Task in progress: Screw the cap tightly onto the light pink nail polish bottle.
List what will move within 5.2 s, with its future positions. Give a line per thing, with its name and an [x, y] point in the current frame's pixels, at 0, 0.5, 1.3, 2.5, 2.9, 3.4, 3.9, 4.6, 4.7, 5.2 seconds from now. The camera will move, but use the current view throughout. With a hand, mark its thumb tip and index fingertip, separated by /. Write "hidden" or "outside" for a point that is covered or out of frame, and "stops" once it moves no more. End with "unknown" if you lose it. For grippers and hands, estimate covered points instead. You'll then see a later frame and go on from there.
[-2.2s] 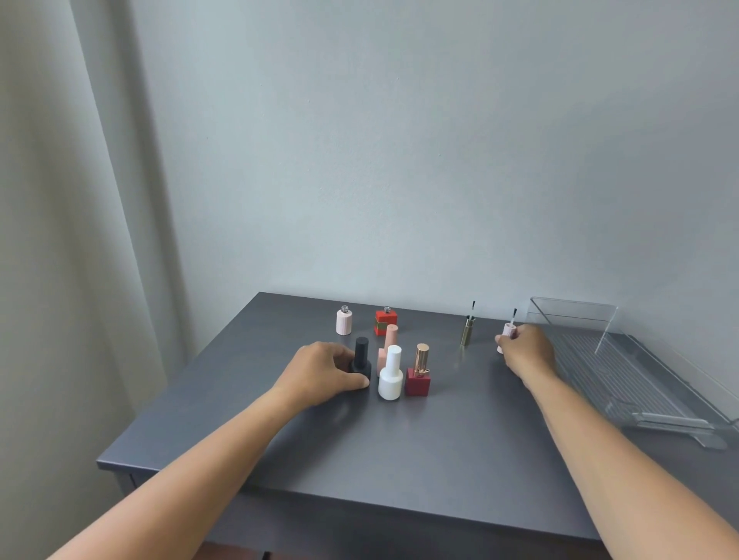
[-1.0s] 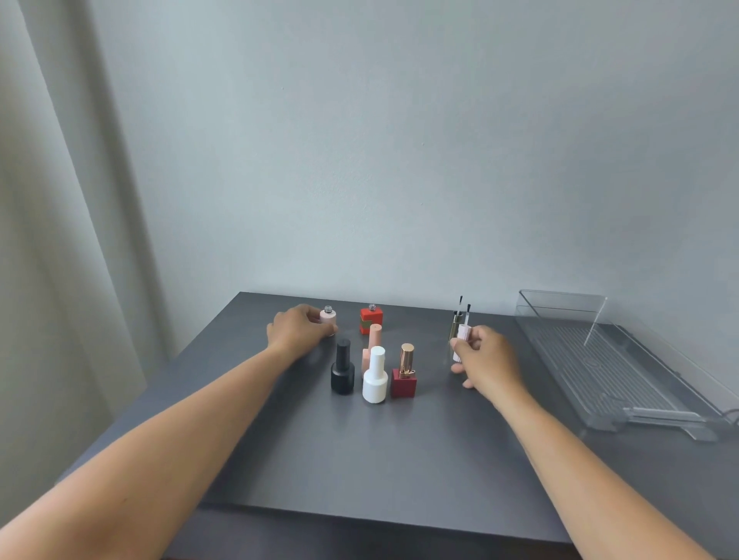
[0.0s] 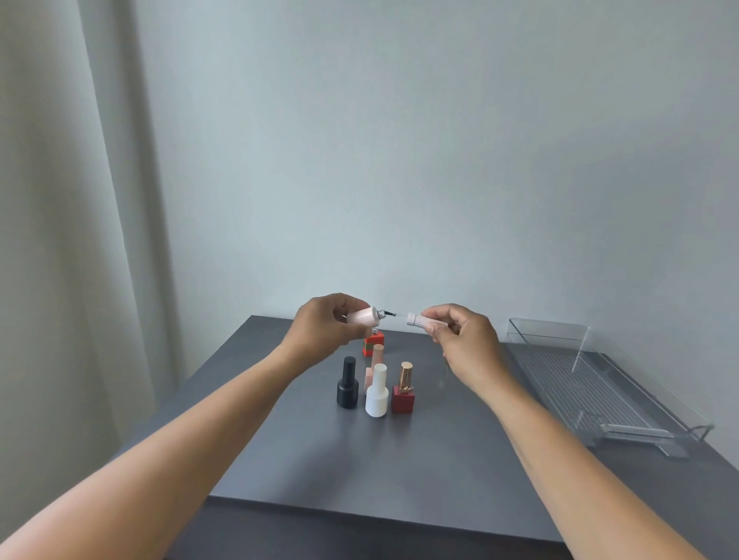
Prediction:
light pink nail polish bottle: [364, 318] [373, 321] [385, 325] [382, 326] [380, 327] [384, 327] [379, 325] [377, 335] [377, 334] [370, 327]
light pink brush cap: [425, 322] [426, 321] [422, 322] [419, 324] [417, 327] [421, 326] [416, 325] [409, 337] [410, 335] [401, 315]
left hand: [370, 331]/[368, 311] [378, 336]/[379, 313] [391, 341]/[395, 317] [388, 342]/[390, 321] [385, 343]/[388, 321] [391, 343]/[393, 321] [386, 341]/[389, 320] [379, 345]/[383, 330] [380, 342]/[383, 327] [380, 334]/[375, 325]
right hand: [428, 322]/[421, 317] [433, 321]/[422, 312] [433, 307]/[436, 317] [427, 323]/[421, 321] [423, 305]/[422, 324] [437, 295]/[433, 346] [425, 321]/[419, 325] [415, 333]/[412, 334] [414, 330]/[412, 336] [421, 306]/[414, 304]

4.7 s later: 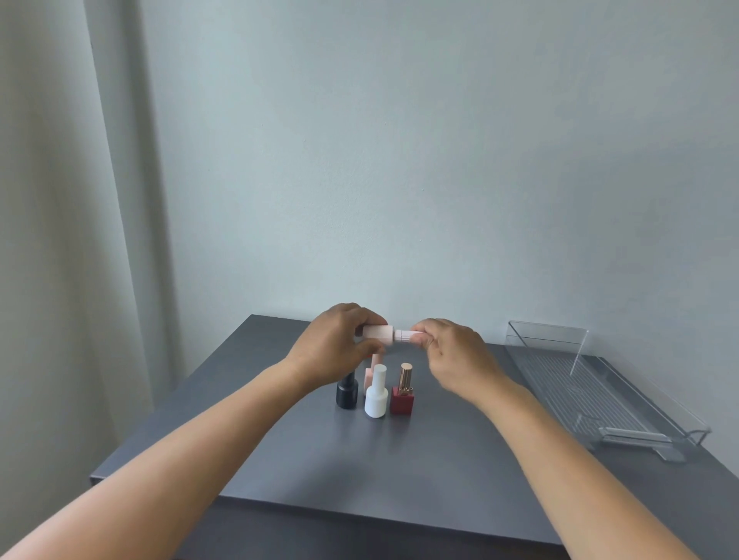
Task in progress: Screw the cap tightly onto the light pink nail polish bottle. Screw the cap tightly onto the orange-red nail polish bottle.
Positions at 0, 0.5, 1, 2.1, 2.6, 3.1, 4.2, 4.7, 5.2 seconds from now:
light pink nail polish bottle: [378, 335] [370, 328] [330, 344] [335, 373] stops
light pink brush cap: [410, 336] [401, 316] [339, 321] [339, 346] stops
orange-red nail polish bottle: [369, 348] [369, 348] [369, 348] [369, 348] [373, 334] [356, 327] [341, 304] [356, 315] [370, 323]
gold brush cap: hidden hidden [448, 353] [448, 350] [434, 341] [432, 333] [395, 309] [400, 309] [398, 316]
left hand: [380, 343]/[383, 328] [380, 335]/[376, 325] [338, 350]/[330, 344] [331, 347]/[334, 340] [376, 350]/[366, 339] [355, 340]/[352, 332] [348, 311]/[355, 295] [362, 322]/[371, 307] [370, 329]/[375, 315]
right hand: [415, 331]/[412, 337] [422, 307]/[415, 305] [458, 355]/[465, 350] [442, 349]/[444, 360] [428, 342]/[430, 351] [428, 332]/[425, 338] [406, 311]/[401, 307] [408, 306]/[398, 299] [405, 297]/[406, 312]

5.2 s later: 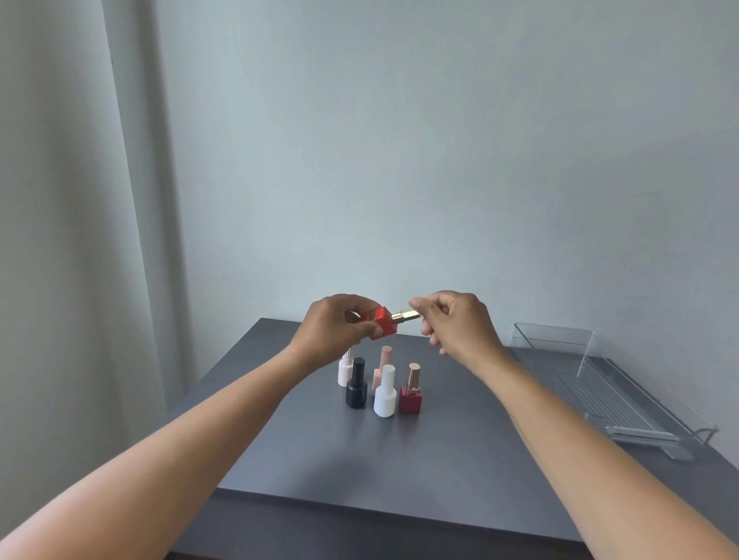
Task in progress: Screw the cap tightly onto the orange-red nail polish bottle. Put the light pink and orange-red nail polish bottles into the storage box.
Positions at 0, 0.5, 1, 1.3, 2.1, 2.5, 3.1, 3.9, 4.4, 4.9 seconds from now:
light pink nail polish bottle: [345, 372] [345, 372] [345, 372] [345, 372] [345, 372] [345, 372] [345, 372] [345, 372] [345, 366] [436, 320]
light pink brush cap: [349, 353] [349, 353] [349, 353] [349, 353] [349, 353] [349, 353] [349, 353] [349, 353] [348, 338] [437, 291]
orange-red nail polish bottle: [381, 322] [387, 326] [393, 324] [392, 324] [386, 327] [384, 334] [384, 331] [419, 322] [435, 336] [505, 333]
gold brush cap: [406, 316] [416, 320] [421, 316] [416, 318] [413, 318] [414, 325] [409, 331] [439, 297] [452, 313] [521, 308]
left hand: [379, 329]/[384, 316] [389, 334]/[391, 320] [394, 332]/[395, 319] [394, 332]/[392, 318] [385, 333]/[388, 325] [384, 337]/[387, 327] [384, 329]/[384, 316] [362, 329]/[351, 314] [355, 338]/[350, 338] [445, 290]/[441, 287]
right hand: [413, 298]/[414, 313] [419, 287]/[435, 331] [417, 306]/[426, 329] [413, 287]/[430, 329] [415, 317]/[419, 315] [412, 322]/[417, 304] [415, 328]/[415, 337] [439, 286]/[435, 286] [451, 301]/[447, 299] [518, 297]/[519, 294]

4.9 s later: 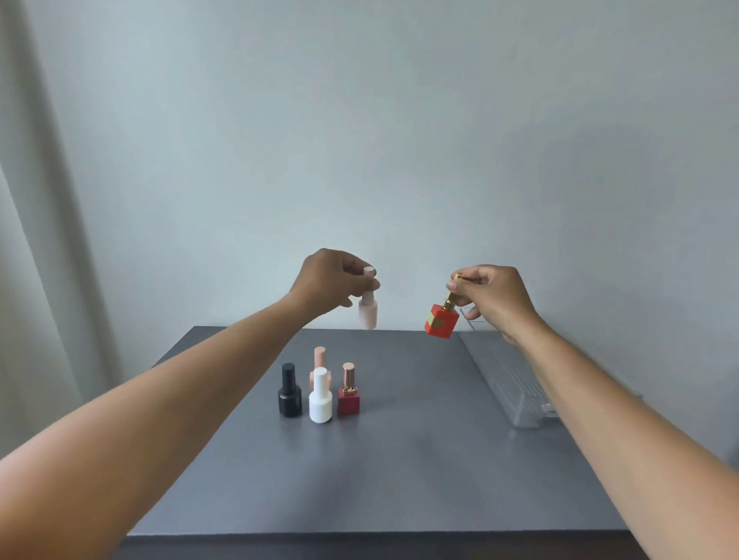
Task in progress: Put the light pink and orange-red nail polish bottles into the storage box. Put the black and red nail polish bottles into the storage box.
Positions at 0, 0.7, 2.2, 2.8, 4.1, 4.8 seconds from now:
light pink nail polish bottle: [367, 315] [506, 316] [507, 327] stops
light pink brush cap: [368, 284] [502, 294] [510, 306] stops
orange-red nail polish bottle: [441, 321] [539, 316] [525, 328] stops
gold brush cap: [453, 294] [545, 295] [531, 305] stops
black nail polish bottle: [290, 394] hidden hidden hidden [283, 383] [435, 297]
dark red nail polish bottle: [349, 396] [349, 396] [349, 396] [349, 396] [357, 389] [508, 305]
left hand: [374, 282]/[371, 279] [502, 296]/[501, 292] [510, 300]/[512, 288] [452, 262]/[454, 264] [286, 367]/[283, 362] [436, 285]/[432, 280]
right hand: [450, 283]/[451, 280] [541, 289]/[543, 287] [529, 298]/[535, 287] [501, 270]/[492, 272] [358, 367]/[357, 367] [518, 280]/[513, 278]

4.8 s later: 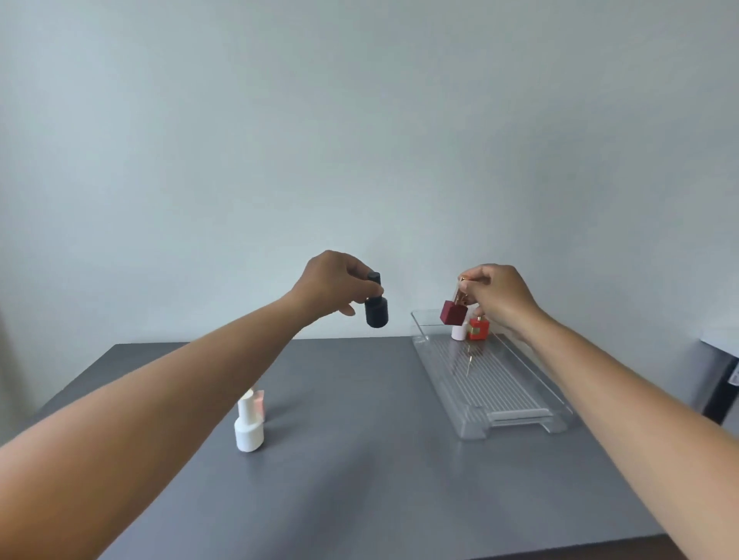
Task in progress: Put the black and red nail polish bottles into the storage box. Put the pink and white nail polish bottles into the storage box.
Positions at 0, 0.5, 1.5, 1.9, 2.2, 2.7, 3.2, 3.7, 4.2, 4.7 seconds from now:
black nail polish bottle: [375, 305] [435, 309] [429, 324] stops
dark red nail polish bottle: [455, 309] [460, 312] [446, 328] stops
salmon pink nail polish bottle: [259, 403] [259, 403] [259, 403] [259, 403] [259, 403] [259, 403] [259, 403] [247, 401] [301, 377] [441, 324]
white nail polish bottle: [248, 427] [248, 427] [248, 427] [248, 427] [248, 427] [248, 427] [248, 427] [258, 427] [355, 379] [493, 317]
left hand: [376, 292]/[373, 286] [432, 302]/[433, 297] [429, 318]/[428, 312] [426, 309]/[422, 297] [398, 286]/[398, 278] [278, 323]/[281, 318] [240, 377]/[243, 365] [257, 377]/[253, 378] [303, 350]/[302, 351] [442, 301]/[441, 304]
right hand: [463, 283]/[459, 281] [468, 295]/[464, 297] [447, 307]/[448, 311] [450, 301]/[451, 293] [458, 283]/[454, 279] [343, 332]/[333, 336] [229, 418]/[248, 405] [251, 409]/[264, 419] [354, 362]/[360, 371] [502, 305]/[503, 311]

